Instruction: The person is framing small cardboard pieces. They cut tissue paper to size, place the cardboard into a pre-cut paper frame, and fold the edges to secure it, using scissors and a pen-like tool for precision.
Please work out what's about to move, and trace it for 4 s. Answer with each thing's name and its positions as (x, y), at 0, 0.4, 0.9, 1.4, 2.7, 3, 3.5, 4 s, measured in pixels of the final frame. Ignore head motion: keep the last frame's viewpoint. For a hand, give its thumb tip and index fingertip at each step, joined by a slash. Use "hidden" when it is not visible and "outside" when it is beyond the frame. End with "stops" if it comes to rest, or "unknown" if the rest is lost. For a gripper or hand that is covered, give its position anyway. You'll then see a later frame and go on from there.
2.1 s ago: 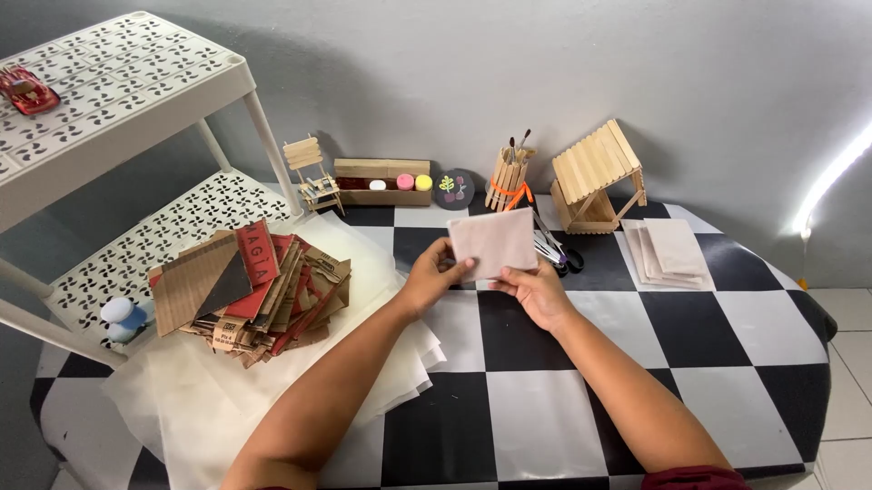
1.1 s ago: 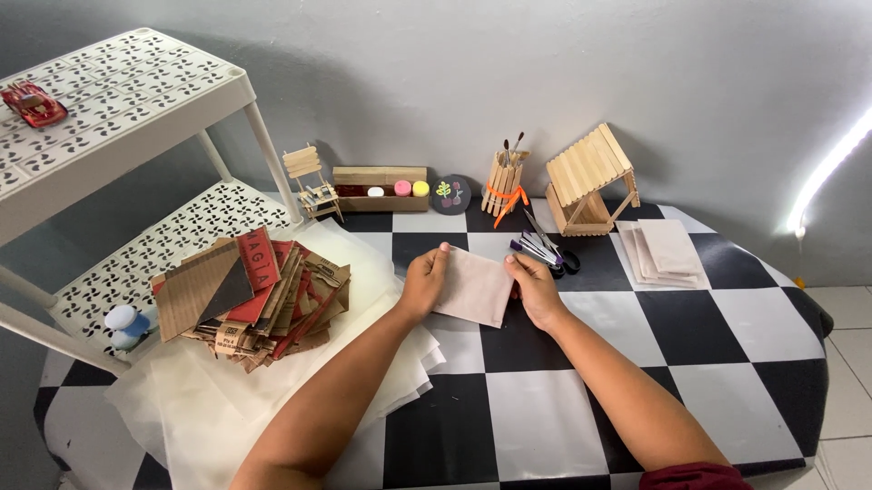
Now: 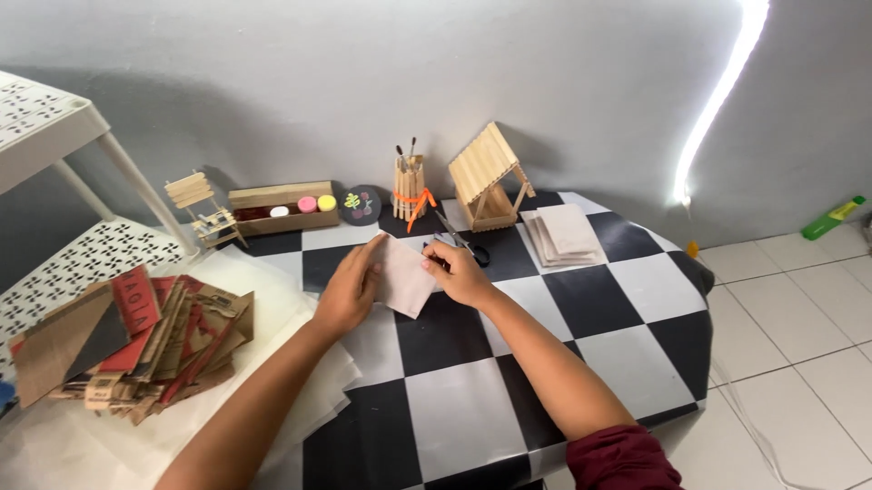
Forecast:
tissue-wrapped cardboard piece: (403, 275) (585, 202) (562, 221) stops
left hand: (377, 267)/(385, 234) (495, 245)/(504, 223) (572, 258)/(562, 231) (567, 261)/(558, 233) (540, 273)/(558, 248) (428, 255)/(449, 230) (148, 340)/(114, 278) (90, 382)/(66, 308)
right hand: (423, 261)/(422, 262) (608, 207)/(608, 201) (589, 225)/(596, 222) (583, 237)/(571, 228) (598, 217)/(597, 208) (530, 212)/(521, 202) (280, 293)/(268, 284) (112, 322)/(112, 304)

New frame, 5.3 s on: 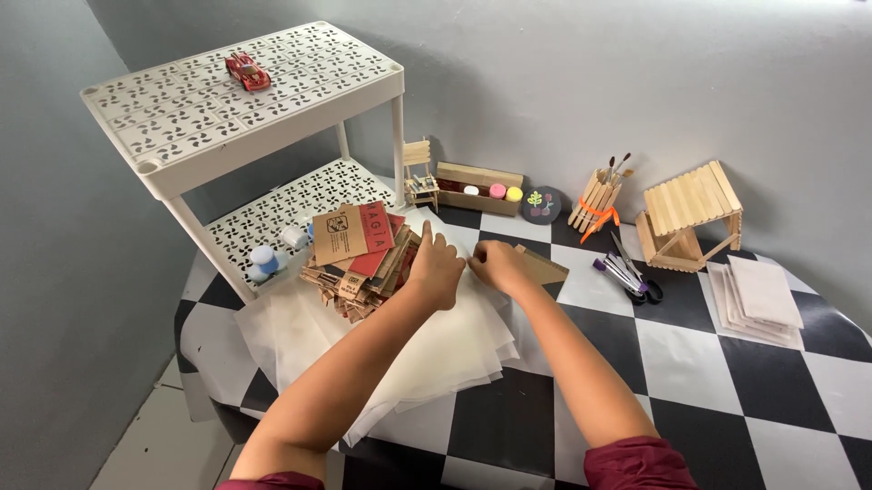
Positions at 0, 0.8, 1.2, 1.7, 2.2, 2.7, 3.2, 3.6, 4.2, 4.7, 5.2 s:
white tissue paper sheet: (461, 259) (458, 239) (493, 250) (536, 284) (536, 284) (542, 284) (542, 290) (548, 277) (543, 290) (559, 277) (560, 269)
black-handled scissors: (636, 275) (636, 275) (636, 275) (636, 275) (634, 270) (658, 297) (659, 301) (647, 303) (660, 324) (665, 324) (672, 323)
left hand: (447, 290)/(451, 268) (433, 285)/(437, 270) (431, 283)/(435, 267) (450, 276)/(457, 255) (465, 281)/(470, 277) (496, 262)/(499, 235) (499, 259)/(497, 238) (494, 248)/(505, 236) (512, 270)/(526, 246) (520, 251)/(549, 224) (515, 248)/(534, 215)
right hand: (471, 261)/(475, 268) (510, 230)/(508, 238) (580, 249)/(583, 258) (638, 288)/(636, 296) (655, 292)/(651, 283) (660, 319)/(672, 306) (665, 322)/(667, 304) (658, 328)/(644, 317) (670, 340)/(665, 346) (678, 344)/(663, 331) (688, 346)/(667, 327)

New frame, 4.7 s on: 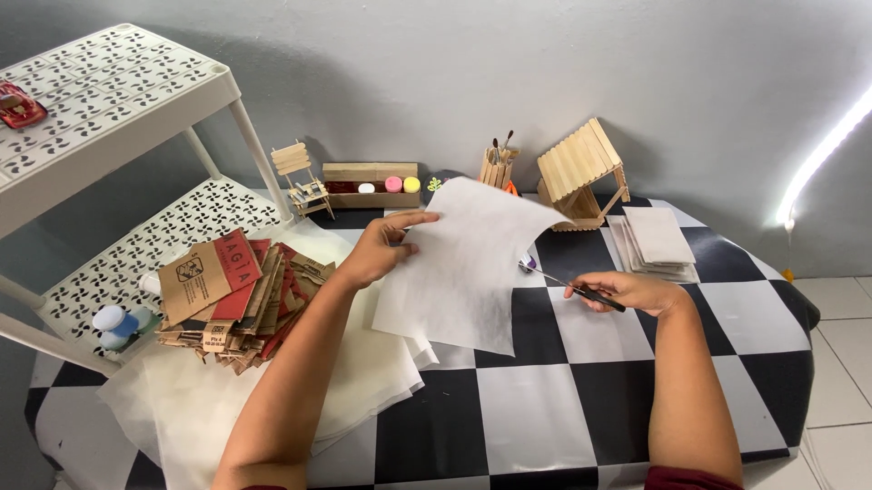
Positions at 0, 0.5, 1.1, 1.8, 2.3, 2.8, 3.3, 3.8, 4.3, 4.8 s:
white tissue paper sheet: (461, 267) (463, 256) (470, 265) (470, 268) (470, 269) (474, 266) (476, 281) (475, 281) (486, 277) (489, 286)
black-handled scissors: (574, 287) (580, 285) (565, 291) (564, 294) (561, 294) (560, 295) (550, 296) (546, 292) (543, 297) (532, 295)
left hand: (414, 249)/(436, 215) (410, 246)/(423, 207) (420, 259)/(438, 222) (421, 258)/(439, 222) (421, 259)/(438, 220) (423, 259)/(441, 222) (430, 264)/(447, 225) (427, 260)/(444, 221) (435, 267)/(454, 230) (443, 274)/(462, 239)
right hand: (583, 308)/(569, 297) (591, 308)/(572, 292) (583, 316)/(558, 300) (582, 317)/(554, 300) (580, 316)/(559, 304) (575, 315)/(559, 308) (560, 319)/(542, 310) (560, 317)/(546, 309) (557, 318)/(549, 313) (547, 316)/(533, 301)

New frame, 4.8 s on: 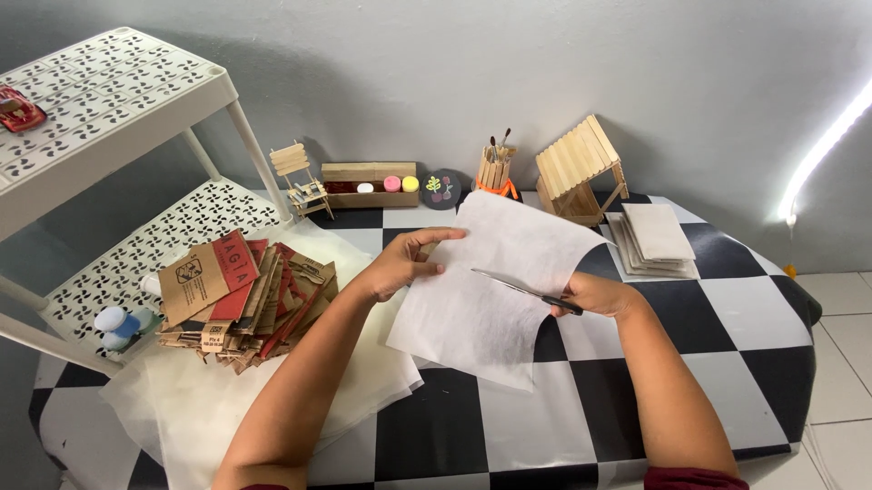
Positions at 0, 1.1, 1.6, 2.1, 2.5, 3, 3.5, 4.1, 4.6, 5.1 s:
white tissue paper sheet: (488, 283) (484, 302) (487, 278) (495, 246) (476, 239) (462, 252) (487, 259) (473, 260) (381, 333) (381, 333)
white tissue paper offcut: hidden (478, 347) (470, 350) (469, 360) (449, 322) (431, 322) (437, 318) (359, 311) (357, 350) (346, 379)
black-handled scissors: (531, 291) (513, 295) (507, 296) (511, 294) (568, 258) (553, 245) (563, 258) stops
left hand: (442, 271)/(461, 236) (460, 287)/(473, 245) (461, 294)/(476, 247) (460, 298)/(476, 246) (431, 269)/(441, 238) (415, 272)/(443, 246) (421, 257)/(440, 258) (314, 309)/(330, 279) (300, 383)/(346, 345) (263, 405)/(299, 376)
right hand: (547, 313)/(533, 297) (522, 322)/(507, 306) (521, 325)/(507, 312) (527, 322)/(512, 305) (571, 278)/(574, 262) (554, 257)/(552, 237) (516, 270)/(516, 264) (512, 258)/(537, 233) (400, 336)/(383, 321) (345, 326)/(339, 314)

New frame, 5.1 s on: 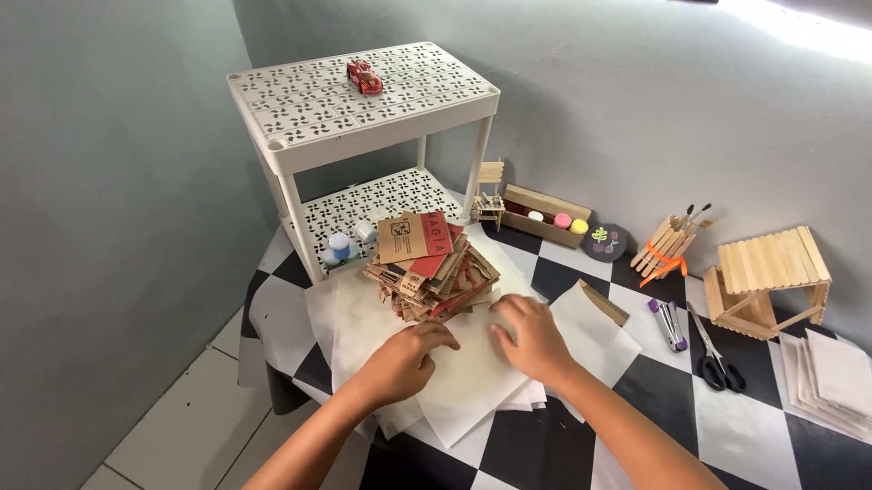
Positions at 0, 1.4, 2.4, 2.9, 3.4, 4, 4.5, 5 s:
brown and black cardboard piece: (597, 310) (579, 298) (660, 280) (626, 317) (621, 297) (631, 305) (622, 284) (616, 275)
white tissue paper sheet: (591, 343) (591, 343) (621, 344) (636, 305) (642, 297) (651, 303) (642, 283) (635, 274)
white tissue paper offcut: (463, 374) (499, 363) stops
left hand: (421, 359)/(455, 349) (464, 385)/(468, 387) (597, 325)/(589, 306) (621, 277)/(609, 270) (616, 304)/(616, 280) (621, 305)/(621, 288) (611, 283)/(609, 269) (606, 273)/(603, 256)
right hand: (494, 326)/(491, 314) (608, 299)/(604, 291) (694, 305)/(702, 306) (667, 313)/(667, 306) (672, 305)/(682, 291) (657, 310)/(660, 317) (692, 314)/(691, 318) (725, 374)/(730, 354)

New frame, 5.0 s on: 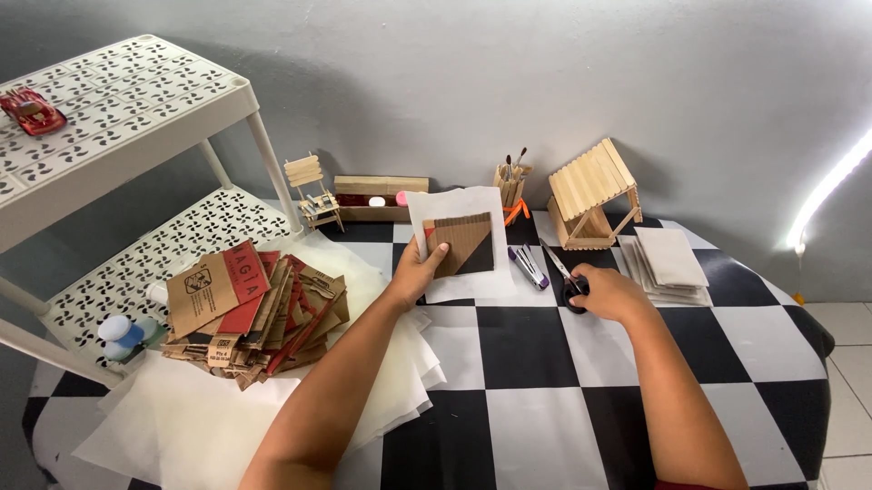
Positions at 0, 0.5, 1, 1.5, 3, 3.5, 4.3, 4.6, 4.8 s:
brown and black cardboard piece: (458, 244) (461, 249) (465, 255) (469, 260) (478, 277) stops
white tissue paper sheet: (461, 245) (463, 253) (466, 259) (469, 263) (480, 279) stops
black-handled scissors: (567, 278) (594, 283) (573, 310) (561, 307) (574, 287) (567, 291) (559, 290) stops
left hand: (447, 245)/(443, 226) (449, 248)/(443, 227) (453, 250)/(445, 227) (455, 254)/(451, 234) (465, 274)/(467, 247) (467, 275)/(468, 249) stops
right hand: (576, 301)/(577, 279) (603, 305)/(596, 282) (577, 328)/(567, 308) (572, 330)/(561, 312) (583, 306)/(577, 290) (572, 310)/(564, 296) (566, 306)/(553, 296) stops

